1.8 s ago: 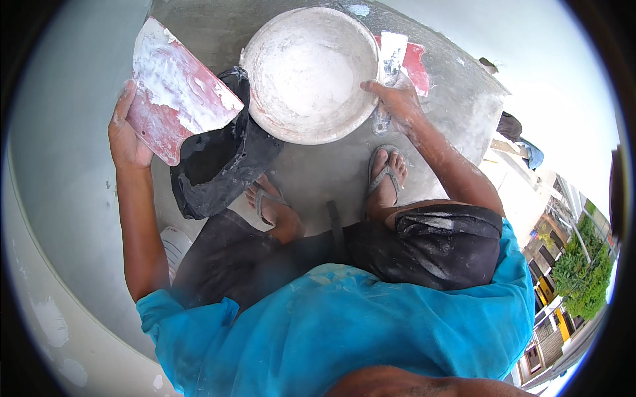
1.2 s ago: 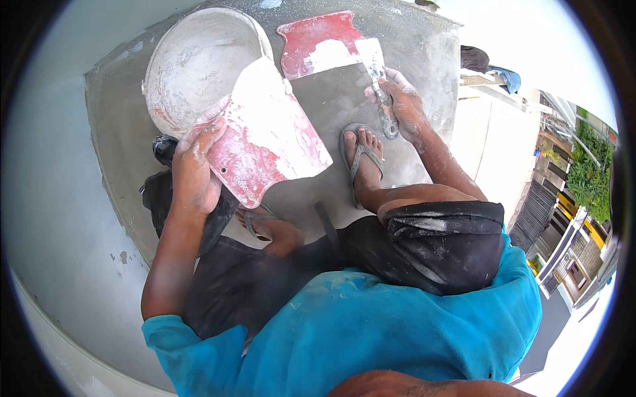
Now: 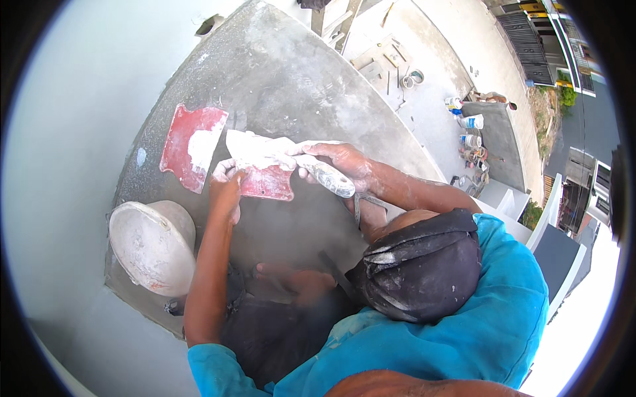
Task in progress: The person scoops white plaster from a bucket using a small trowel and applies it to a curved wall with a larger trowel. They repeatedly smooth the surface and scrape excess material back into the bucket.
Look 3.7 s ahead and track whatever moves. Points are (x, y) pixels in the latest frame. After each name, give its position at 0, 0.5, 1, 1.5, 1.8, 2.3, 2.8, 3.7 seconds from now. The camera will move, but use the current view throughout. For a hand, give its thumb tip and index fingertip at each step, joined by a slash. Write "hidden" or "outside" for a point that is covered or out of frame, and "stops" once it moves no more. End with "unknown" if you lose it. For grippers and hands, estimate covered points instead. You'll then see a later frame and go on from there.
red plastic plaster spreader: (262, 165) (274, 147) (324, 162) (332, 163) (318, 155) (306, 162) (306, 149) (272, 157)
metal putty knife: (316, 169) (328, 131) (368, 162) (384, 168) (370, 171) (371, 122) (361, 89) (341, 206)
left hand: (243, 171)/(240, 160) (269, 152)/(265, 143) (324, 170)/(319, 160) (330, 171)/(336, 160) (302, 193)/(299, 131) (252, 225)/(267, 142) (279, 202)/(258, 110) (265, 192)/(259, 131)
right hand: (306, 156)/(289, 153) (318, 139)/(307, 130) (345, 164)/(348, 151) (347, 161)/(342, 149) (334, 156)/(325, 143) (345, 133)/(330, 119) (349, 99)/(333, 76) (299, 181)/(283, 165)

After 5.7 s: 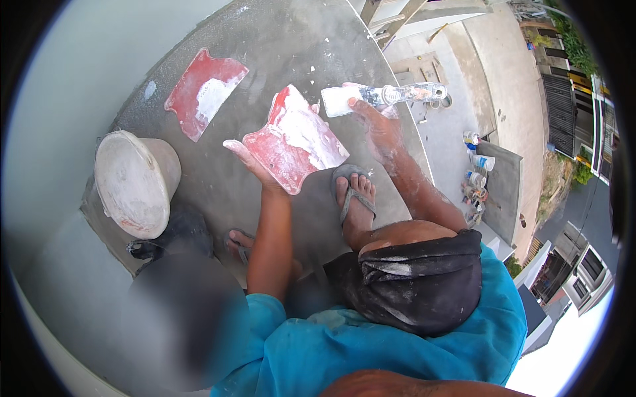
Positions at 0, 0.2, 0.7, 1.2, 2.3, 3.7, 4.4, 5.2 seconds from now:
red plastic plaster spreader: (293, 139) (291, 137) (282, 133) (282, 139) (290, 149) (295, 149) stops
metal putty knife: (383, 96) (366, 114) (349, 189) (336, 165) (343, 157) (346, 145) (345, 138) (347, 122)
left hand: (219, 149)/(287, 100) (218, 146)/(288, 92) (224, 148)/(276, 87) (234, 141)/(281, 101) (238, 132)/(287, 112) (256, 125)/(299, 108) (250, 128)/(293, 109) (241, 132)/(286, 113)
right hand: (351, 100)/(345, 89) (336, 124)/(331, 120) (317, 156)/(309, 143) (310, 160)/(299, 138) (323, 145)/(311, 127) (317, 149)/(309, 136) (311, 154)/(302, 133) (317, 134)/(309, 121)

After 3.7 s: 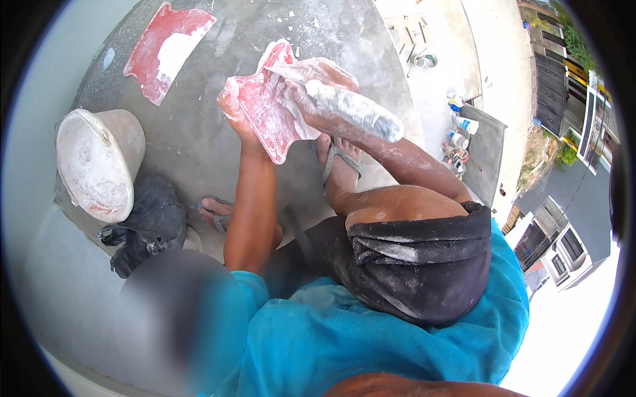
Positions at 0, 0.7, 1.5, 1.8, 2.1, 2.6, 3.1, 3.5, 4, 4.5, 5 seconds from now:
red plastic plaster spreader: (271, 104) (270, 103) (272, 106) (267, 104) (272, 105) (255, 80) (230, 85) (231, 88) (241, 83) (247, 81) (246, 74)
metal putty knife: (333, 99) (332, 92) (334, 74) (372, 26) (355, 49) (354, 46) (367, 99) (318, 160) (352, 29) (331, 46) (318, 63)
left hand: (224, 79)/(276, 57) (217, 82)/(270, 58) (207, 88)/(261, 63) (195, 85)/(280, 53) (193, 88)/(281, 53) (203, 112)/(225, 28) (160, 119)/(203, 36) (157, 115)/(205, 36) (188, 89)/(228, 36) (206, 77)/(241, 32) (212, 72)/(236, 30)
right hand: (297, 103)/(288, 89) (290, 109)/(280, 86) (297, 87)/(288, 72) (326, 44)/(326, 39) (325, 57)/(317, 54) (325, 43)/(315, 40) (303, 98)/(298, 78) (292, 104)/(283, 93) (308, 55)/(315, 61) (295, 79)/(303, 82) (290, 80)/(298, 84)

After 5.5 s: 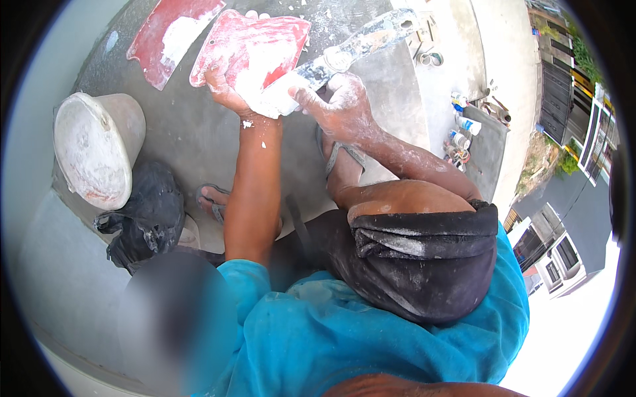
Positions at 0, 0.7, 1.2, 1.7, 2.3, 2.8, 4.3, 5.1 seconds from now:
red plastic plaster spreader: (250, 60) (252, 55) (266, 55) (267, 58) (245, 62) (245, 59) (263, 67) (259, 63)
metal putty knife: (333, 60) (340, 57) (354, 27) (340, 36) (317, 45) (332, 37) (320, 36) (335, 37)
left hand: (211, 59)/(233, 17) (214, 51)/(234, 12) (222, 51)/(255, 10) (224, 48)/(256, 13) (218, 58)/(230, 22) (209, 62)/(220, 30) (230, 52)/(268, 21) (203, 55)/(249, 20)
right hand: (298, 71)/(308, 71) (301, 78)/(312, 78) (317, 46)/(322, 48) (300, 64)/(305, 60) (287, 79)/(291, 74) (298, 70)/(303, 69) (293, 63)/(300, 57) (294, 70)/(298, 68)

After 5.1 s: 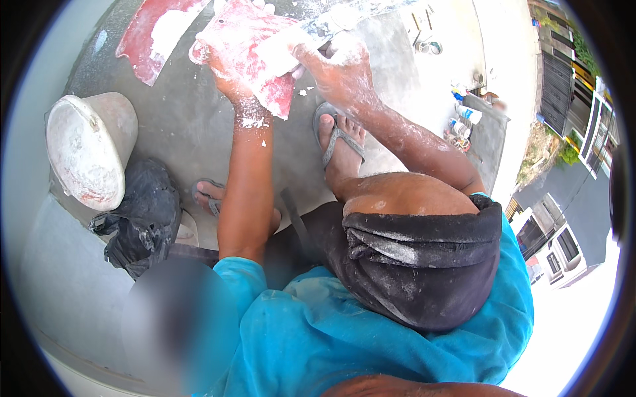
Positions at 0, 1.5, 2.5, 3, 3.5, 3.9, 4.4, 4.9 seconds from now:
red plastic plaster spreader: (250, 53) (262, 60) (269, 69) (265, 68) (254, 60) (230, 56) (247, 30) (278, 27)
metal putty knife: (330, 23) (317, 16) (311, 46) (302, 52) (328, 51) (361, 87) (370, 17) (424, 21)
left hand: (190, 47)/(239, 9) (195, 47)/(264, 7) (223, 29)/(295, 14) (226, 30)/(293, 17) (185, 55)/(250, 6) (214, 58)/(212, 35) (234, 57)/(229, 43) (267, 53)/(262, 39)
right hand: (287, 58)/(292, 56) (292, 45)/(298, 40) (271, 85)/(273, 67) (273, 88)/(271, 75) (291, 70)/(300, 58) (296, 69)/(297, 52) (371, 13)/(354, 3) (398, 13)/(390, 1)

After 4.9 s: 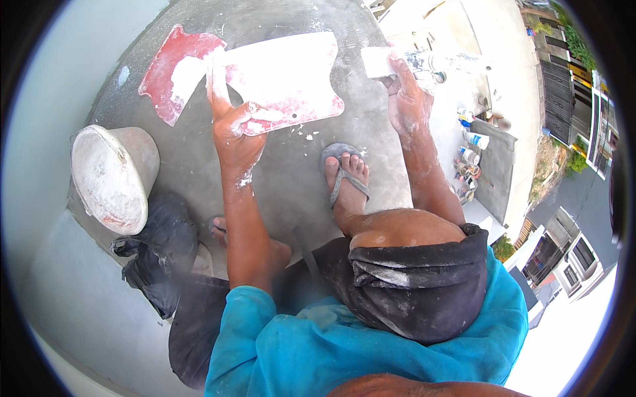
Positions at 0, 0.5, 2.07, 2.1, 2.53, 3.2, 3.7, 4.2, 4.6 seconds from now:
red plastic plaster spreader: (283, 81) (307, 96) (199, 138) (200, 137) (213, 111) (282, 129) (281, 127) (278, 130) (276, 131)
metal putty knife: (412, 63) (386, 71) (297, 81) (300, 81) (295, 168) (364, 68) (358, 130) (362, 130) (355, 147)
left hand: (275, 105)/(271, 93) (284, 99)/(270, 68) (199, 140)/(206, 102) (199, 139)/(208, 101) (212, 123)/(228, 89) (205, 128)/(283, 86) (217, 119)/(283, 86) (219, 109)/(275, 84) (220, 109)/(274, 89)
right hand: (387, 59)/(381, 46) (362, 72)/(351, 66) (257, 135)/(250, 95) (260, 130)/(254, 92) (272, 133)/(264, 112) (325, 67)/(328, 59) (324, 134)/(314, 117) (333, 125)/(320, 115) (332, 122)/(324, 110)

